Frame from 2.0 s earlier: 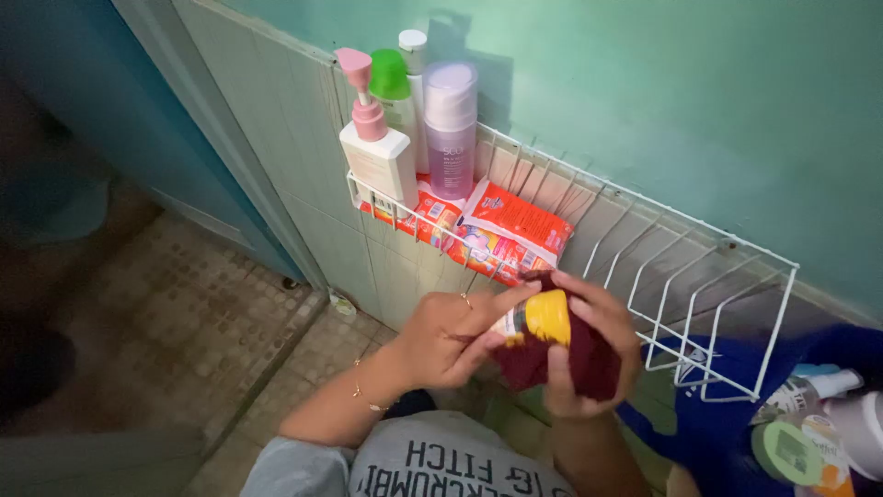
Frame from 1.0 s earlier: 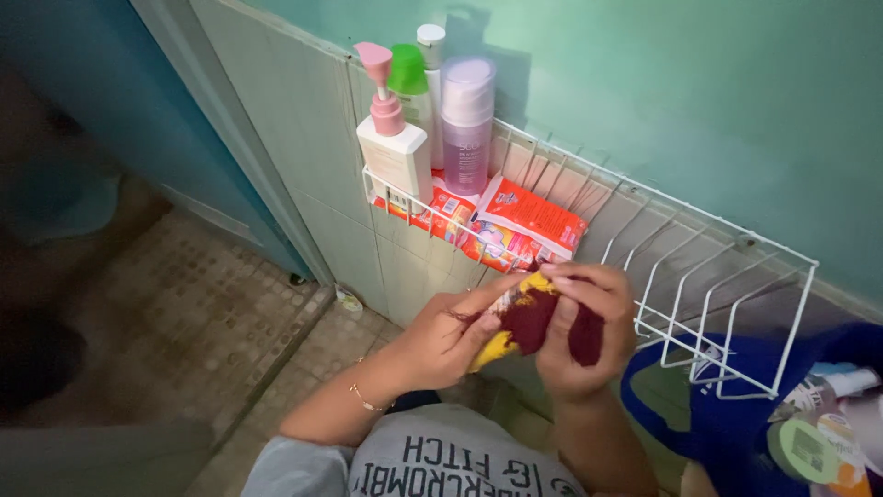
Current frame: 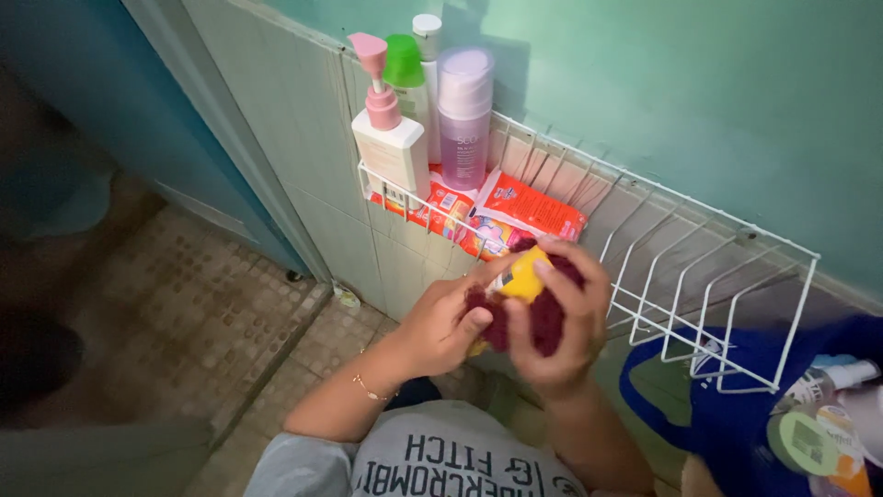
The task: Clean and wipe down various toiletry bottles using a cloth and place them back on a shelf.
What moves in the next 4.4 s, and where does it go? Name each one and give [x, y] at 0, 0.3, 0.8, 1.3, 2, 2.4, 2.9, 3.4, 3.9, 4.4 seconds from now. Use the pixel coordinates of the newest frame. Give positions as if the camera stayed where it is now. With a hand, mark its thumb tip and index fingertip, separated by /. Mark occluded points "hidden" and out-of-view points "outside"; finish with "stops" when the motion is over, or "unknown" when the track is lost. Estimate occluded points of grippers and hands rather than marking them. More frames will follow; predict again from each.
maroon cloth: [537, 315] [545, 318] [537, 310] [547, 317] [550, 317] [560, 318] [570, 313] [569, 312] [556, 311] [555, 312]
left hand: [491, 313]/[511, 252] [500, 313]/[518, 258] [496, 295]/[519, 251] [490, 302]/[521, 259] [492, 296]/[522, 257] [506, 298]/[536, 258] [505, 288]/[535, 250] [507, 285]/[529, 251] stops
right hand: [514, 291]/[545, 264] [516, 296]/[557, 268] [480, 317]/[528, 275] [516, 302]/[545, 282] [505, 307]/[549, 276] [507, 317]/[564, 280] [531, 299]/[568, 271] [538, 292]/[565, 269] [509, 307]/[558, 269] [519, 301]/[555, 267]

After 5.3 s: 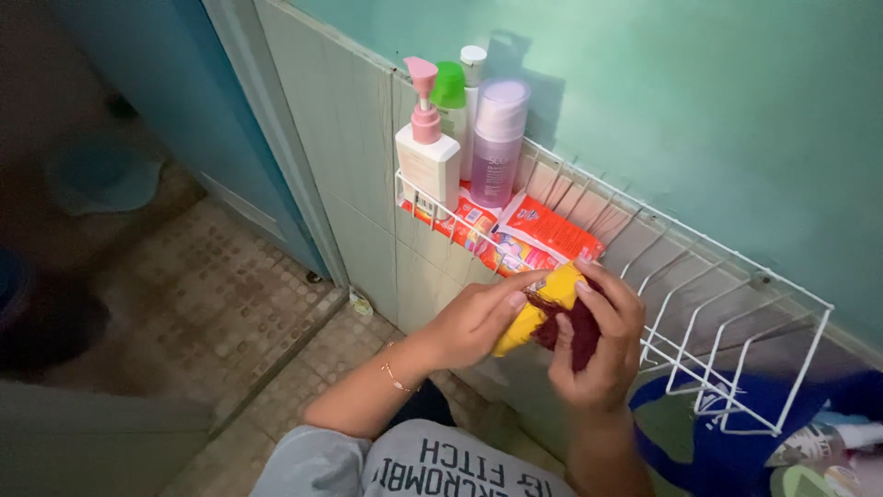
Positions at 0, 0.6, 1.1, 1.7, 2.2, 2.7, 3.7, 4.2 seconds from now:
right hand: [557, 307]/[584, 284] [528, 321]/[577, 286] [551, 312]/[580, 287] [515, 324]/[575, 283] [544, 315]/[577, 285] [512, 326]/[567, 286] [535, 316]/[572, 281] [540, 316]/[573, 281]

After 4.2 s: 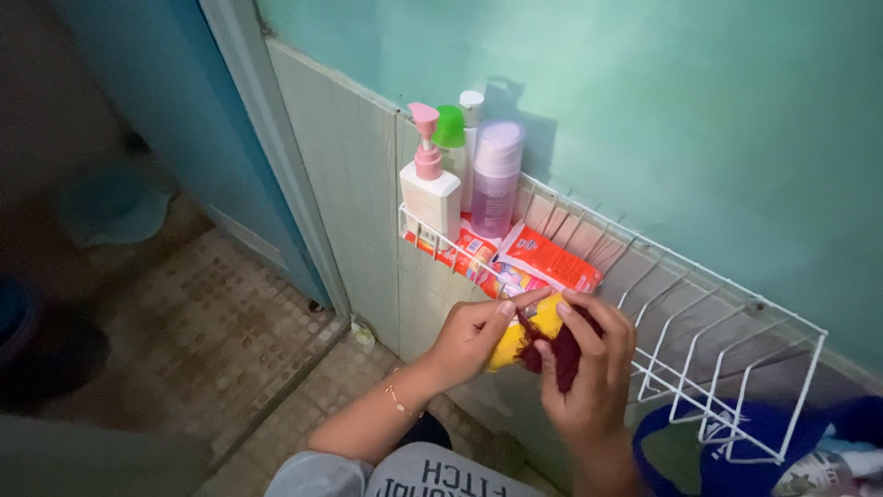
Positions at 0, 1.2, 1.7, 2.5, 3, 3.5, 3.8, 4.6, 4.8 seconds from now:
right hand: [537, 340]/[566, 306] [539, 339]/[565, 305] [522, 342]/[567, 302] [521, 350]/[565, 308] [542, 338]/[569, 307] [520, 350]/[565, 307] [541, 340]/[569, 309] [516, 355]/[566, 311] [538, 344]/[568, 308]

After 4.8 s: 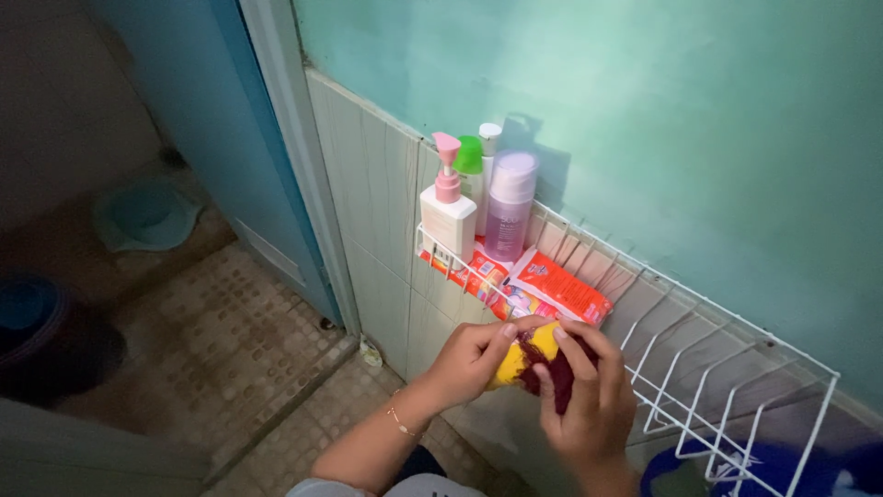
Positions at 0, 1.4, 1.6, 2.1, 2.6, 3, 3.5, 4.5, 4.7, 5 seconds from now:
right hand: [534, 365]/[563, 331] [536, 360]/[566, 329] [511, 371]/[561, 328] [535, 360]/[562, 329] [523, 366]/[555, 331] [511, 374]/[553, 335] [532, 363]/[558, 336] [509, 375]/[563, 337] [528, 368]/[573, 334] [511, 383]/[575, 339]

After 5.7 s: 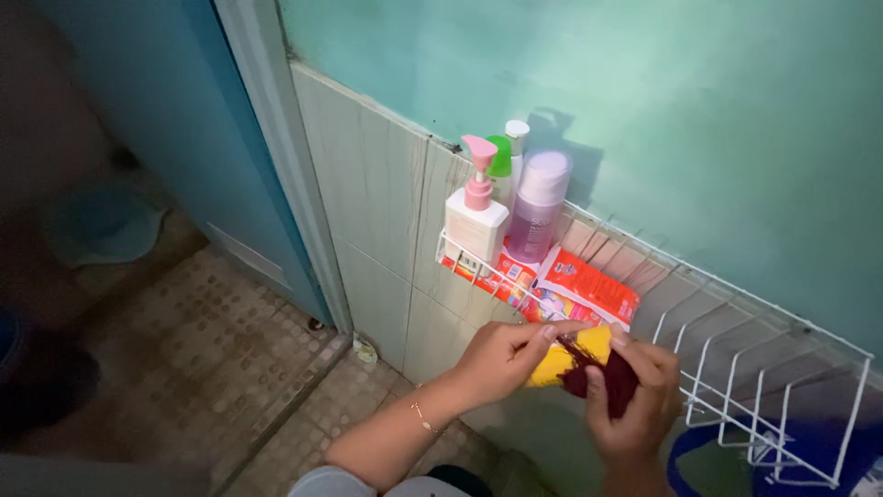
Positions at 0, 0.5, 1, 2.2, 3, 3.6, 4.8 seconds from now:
yellow toiletry bottle: [568, 355] [567, 355] [568, 356] [544, 408] [517, 419] [517, 434] [542, 423]
maroon cloth: [608, 380] [608, 377] [611, 379] [617, 415] [569, 431] [568, 468] [597, 447]
left hand: [553, 332]/[577, 326] [551, 331]/[577, 324] [552, 335]/[581, 325] [541, 455]/[555, 382] [524, 451]/[553, 386] [525, 472]/[556, 403] [545, 463]/[562, 369]
right hand: [584, 366]/[624, 342] [585, 361]/[623, 337] [603, 361]/[628, 341] [606, 393]/[616, 371] [565, 404]/[574, 389] [556, 443]/[565, 435] [595, 423]/[596, 401]

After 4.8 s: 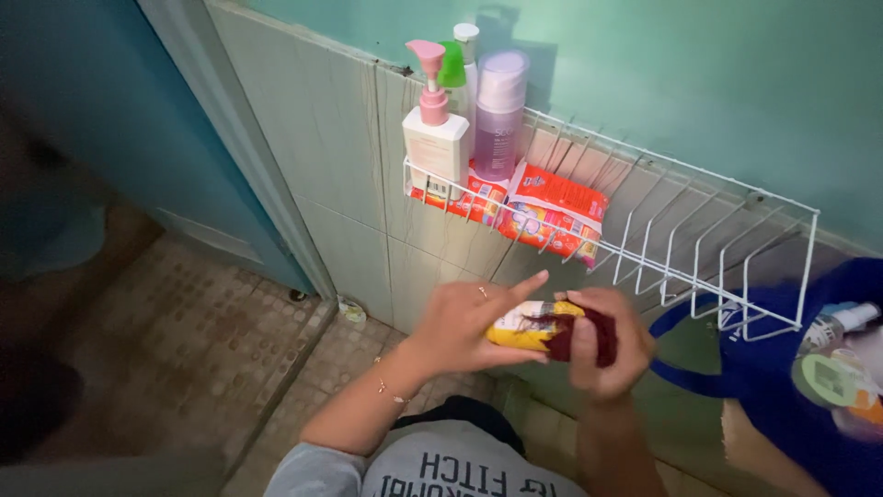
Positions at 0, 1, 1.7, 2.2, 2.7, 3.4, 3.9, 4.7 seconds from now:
yellow toiletry bottle: [533, 326] [572, 307] [626, 316] [571, 301] [603, 295] [621, 313] [618, 310] [609, 312]
maroon cloth: [586, 335] [575, 355] [608, 343] [605, 323] [687, 300] [728, 313] [722, 328] [720, 333]
left hand: [540, 362]/[545, 272] [543, 322]/[548, 287] [559, 330]/[573, 285] [577, 340]/[604, 283] [569, 328]/[586, 276] [589, 353]/[621, 279] [591, 350]/[611, 279] [582, 349]/[603, 280]
right hand: [583, 314]/[580, 295] [541, 347]/[624, 313] [588, 326]/[744, 278] [546, 339]/[705, 263] [671, 300]/[676, 273] [699, 333]/[719, 295] [682, 334]/[697, 285] [708, 339]/[682, 269]

